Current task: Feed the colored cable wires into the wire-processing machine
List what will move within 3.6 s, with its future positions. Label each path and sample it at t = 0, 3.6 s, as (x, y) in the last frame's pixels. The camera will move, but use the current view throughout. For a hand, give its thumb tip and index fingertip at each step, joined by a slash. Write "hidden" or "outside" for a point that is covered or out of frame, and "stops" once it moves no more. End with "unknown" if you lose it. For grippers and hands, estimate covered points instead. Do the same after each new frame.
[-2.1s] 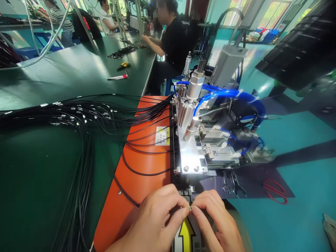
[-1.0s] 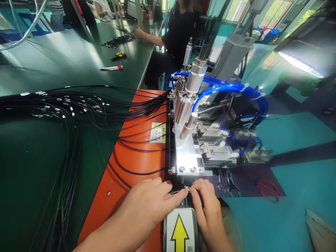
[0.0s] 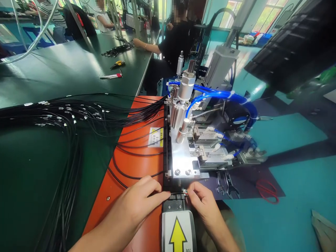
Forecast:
bundle of black cables: (72, 157) (47, 178)
left hand: (161, 195)/(170, 196) outside/(27, 227)
right hand: (187, 190)/(191, 200) (59, 171)/(68, 168)

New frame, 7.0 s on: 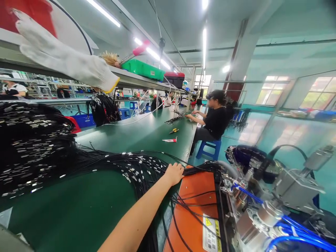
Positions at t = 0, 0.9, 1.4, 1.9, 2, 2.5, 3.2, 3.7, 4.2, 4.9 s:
bundle of black cables: (144, 183) (147, 232) outside outside outside (165, 232) (169, 239) (166, 236) (164, 231) (170, 238)
left hand: (184, 176)/(184, 169) outside unknown

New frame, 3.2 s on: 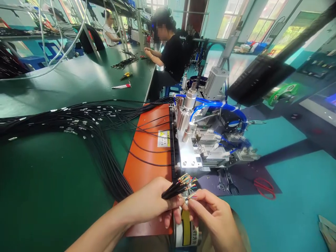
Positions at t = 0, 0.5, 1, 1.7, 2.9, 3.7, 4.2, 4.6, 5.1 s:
bundle of black cables: (101, 148) (101, 149) (102, 149) (103, 148) (107, 148) (115, 144) stops
left hand: (190, 203)/(181, 217) (185, 202)/(178, 205) (182, 206)/(174, 207) (190, 196)/(178, 204) (179, 208)/(180, 216) (165, 192)/(179, 191) (167, 193)/(190, 184) (181, 190)/(188, 184) (181, 190)/(189, 183)
right hand: (188, 199)/(189, 208) (190, 197)/(187, 208) (189, 197)/(188, 208) (189, 203)/(185, 209) (195, 201)/(196, 214) (198, 183)/(194, 188) (196, 181)/(194, 187) (195, 181)/(195, 190) (194, 181)/(196, 189)

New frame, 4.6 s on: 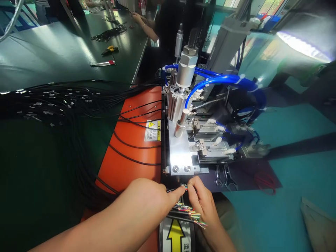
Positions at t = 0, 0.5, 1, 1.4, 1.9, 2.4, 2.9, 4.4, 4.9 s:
bundle of black cables: (68, 143) (73, 142) (70, 144) (70, 145) (74, 146) (73, 145) (75, 142) (70, 144) (60, 141)
single black cable: (108, 185) (108, 185) (108, 185) (107, 185) (108, 185) (107, 185) (108, 185) (109, 180) (121, 182)
left hand: (170, 197)/(180, 188) (171, 198)/(181, 187) (171, 196)/(181, 189) (166, 197)/(182, 188) (153, 198)/(183, 186) (160, 193)/(181, 189) (136, 210)/(164, 198) (154, 187)/(152, 201) (154, 199)/(170, 190)
right hand: (189, 184)/(188, 195) (188, 186)/(190, 196) (188, 185)/(191, 196) (188, 186)/(191, 196) (189, 185)/(189, 195) (187, 186)/(189, 194) (188, 184)/(190, 194) (194, 180)/(189, 188) (185, 217)/(178, 215)

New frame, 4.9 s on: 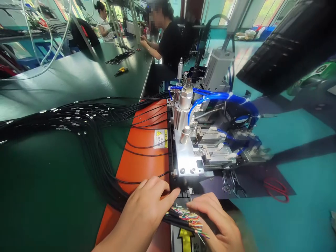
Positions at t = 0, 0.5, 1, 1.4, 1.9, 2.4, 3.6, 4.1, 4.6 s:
bundle of black cables: (94, 148) (93, 153) (91, 152) (91, 151) (93, 150) (89, 152) (83, 151) (88, 150) (100, 149)
single black cable: hidden (178, 207) (178, 208) (177, 205) hidden hidden hidden hidden (182, 196)
left hand: (166, 198)/(180, 191) (165, 209)/(183, 199) (160, 216)/(179, 218) (163, 216)/(173, 221) (169, 206)/(174, 216) (172, 202)/(162, 217) (163, 211)/(169, 217) (162, 212)/(174, 207) (162, 202)/(170, 211)
right hand: (195, 215)/(188, 212) (193, 208)/(191, 222) (192, 206)/(184, 215) (186, 206)/(181, 213) (181, 210)/(174, 216) (179, 201)/(178, 209) (180, 203)/(176, 219) (184, 200)/(181, 214) (202, 193)/(196, 199)

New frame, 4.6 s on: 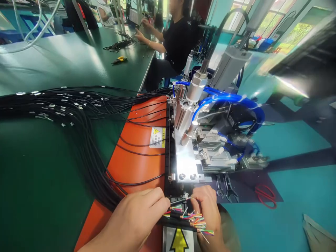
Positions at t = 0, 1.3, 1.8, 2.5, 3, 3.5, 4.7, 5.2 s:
bundle of black cables: (87, 143) (97, 141) (98, 140) (99, 141) (103, 139) (98, 139) (86, 142) (73, 143)
single black cable: (177, 202) (177, 198) (177, 198) (172, 198) (174, 197) (174, 196) (139, 182) (139, 182)
left hand: (155, 208)/(163, 219) (171, 203)/(188, 194) (174, 195)/(188, 196) (170, 194)/(180, 195) (163, 196)/(168, 196) (167, 195)/(166, 201) (163, 216)/(176, 206) (158, 233)/(175, 214)
right hand: (198, 200)/(191, 206) (194, 193)/(192, 202) (194, 196)/(191, 203) (192, 194)/(192, 205) (191, 194)/(193, 205) (189, 192)/(191, 203) (186, 214)/(181, 226) (180, 217)/(178, 232)

